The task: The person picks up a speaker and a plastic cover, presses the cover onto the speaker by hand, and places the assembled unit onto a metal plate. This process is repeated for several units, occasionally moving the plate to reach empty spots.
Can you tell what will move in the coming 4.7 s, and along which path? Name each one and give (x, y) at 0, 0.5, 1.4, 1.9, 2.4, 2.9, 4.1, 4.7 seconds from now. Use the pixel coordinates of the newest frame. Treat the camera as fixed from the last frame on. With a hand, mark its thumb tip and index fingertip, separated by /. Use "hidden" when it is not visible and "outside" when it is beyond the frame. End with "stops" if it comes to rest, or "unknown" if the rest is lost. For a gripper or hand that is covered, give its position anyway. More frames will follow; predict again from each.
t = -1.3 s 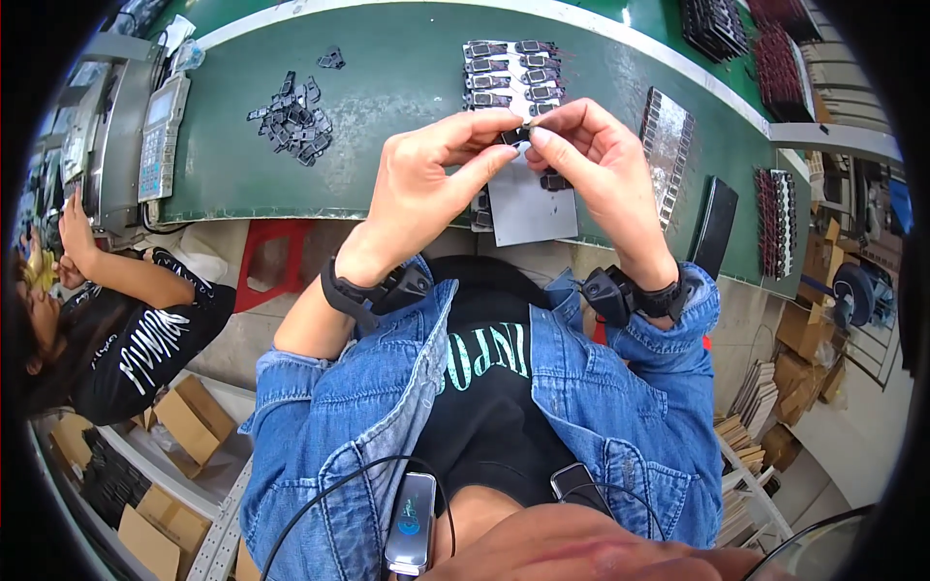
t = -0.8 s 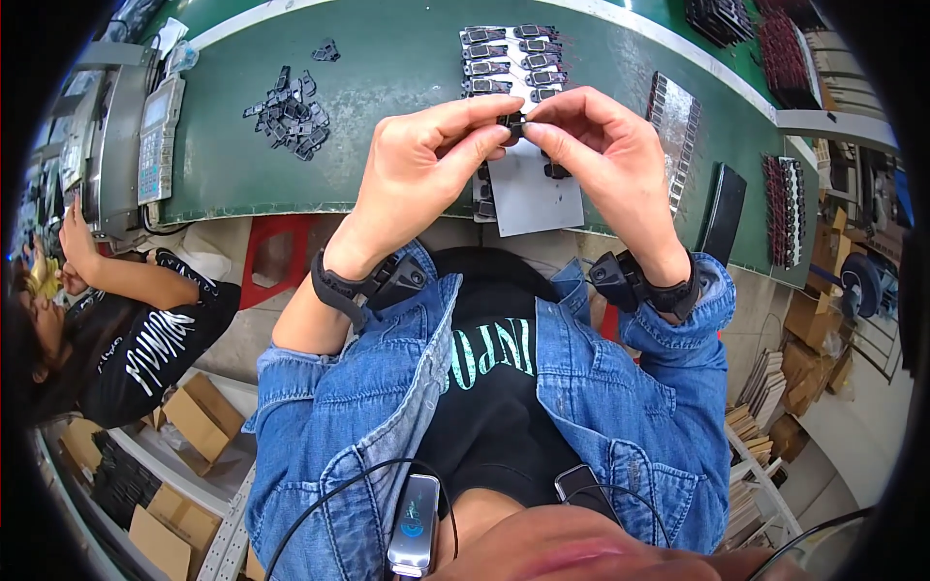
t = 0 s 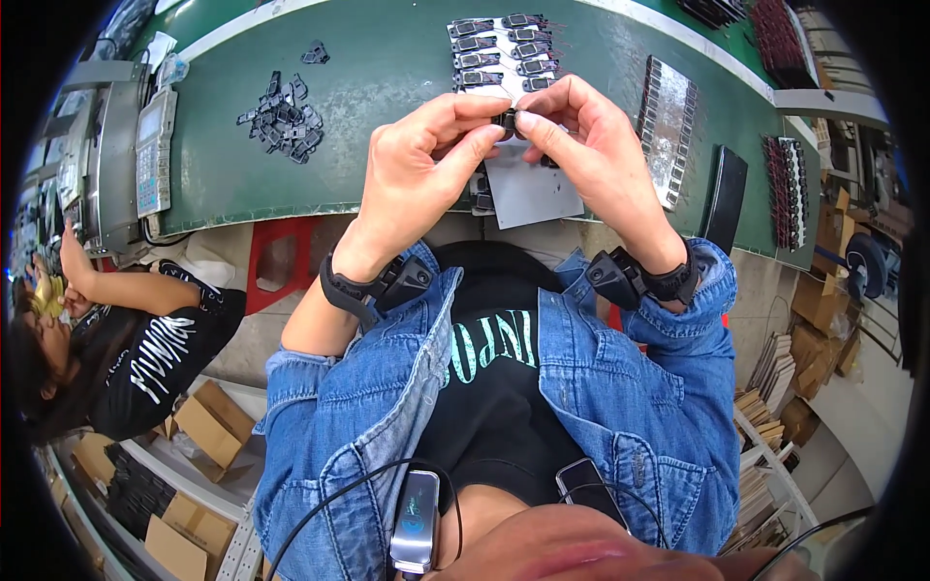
black speaker with plastic cover: (507, 122) (514, 128) (527, 179) (537, 168) (548, 163) stops
small black wired speaker: hidden hidden (462, 105) (462, 105) (487, 104) (469, 93) (537, 70) (490, 143)
black plastic cover: (314, 54) (314, 54) (314, 54) (314, 54) (314, 54) (327, 46) (391, 140) (483, 135)
left hand: (489, 133)/(497, 102) (497, 140)/(506, 111) (507, 188)/(511, 169) (441, 142)/(450, 125) (337, 90)/(339, 83) (317, 47)/(322, 40) (390, 147)/(386, 130) (464, 146)/(473, 117)
right hand: (521, 119)/(520, 112) (526, 124)/(527, 118) (534, 183)/(532, 151) (557, 176)/(550, 158) (514, 106)/(499, 93) (489, 99)/(483, 83) (547, 75)/(529, 55) (516, 143)/(503, 128)

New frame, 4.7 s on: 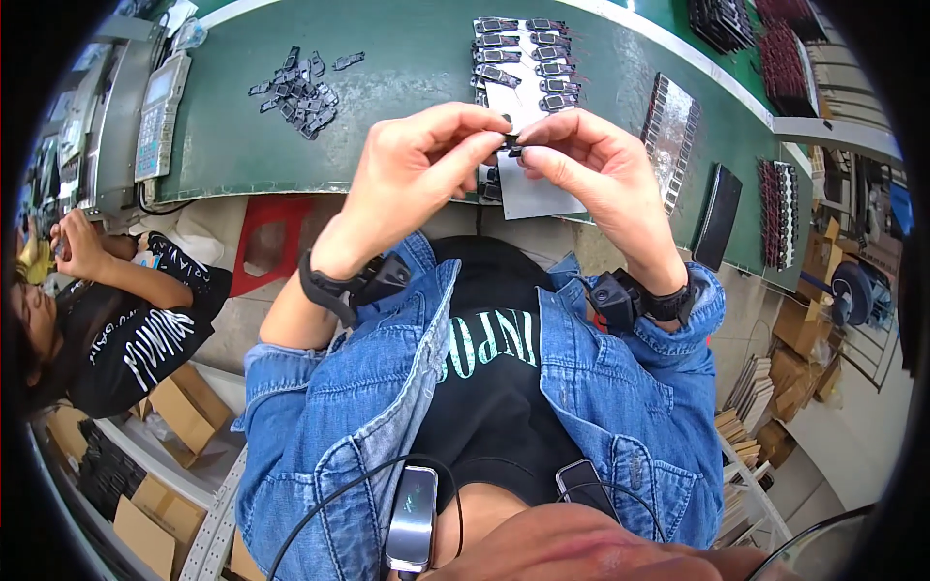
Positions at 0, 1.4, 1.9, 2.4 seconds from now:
small black wired speaker: (514, 147) (522, 133) (528, 154) (494, 93)
black plastic cover: (507, 138) (523, 133) (529, 154) (488, 93)
left hand: (483, 147)/(495, 119) (505, 134)/(523, 124) (513, 154)/(520, 152) (475, 85)/(464, 98)
right hand: (538, 150)/(526, 133) (547, 135)/(543, 119) (533, 164)/(530, 129) (574, 127)/(570, 100)

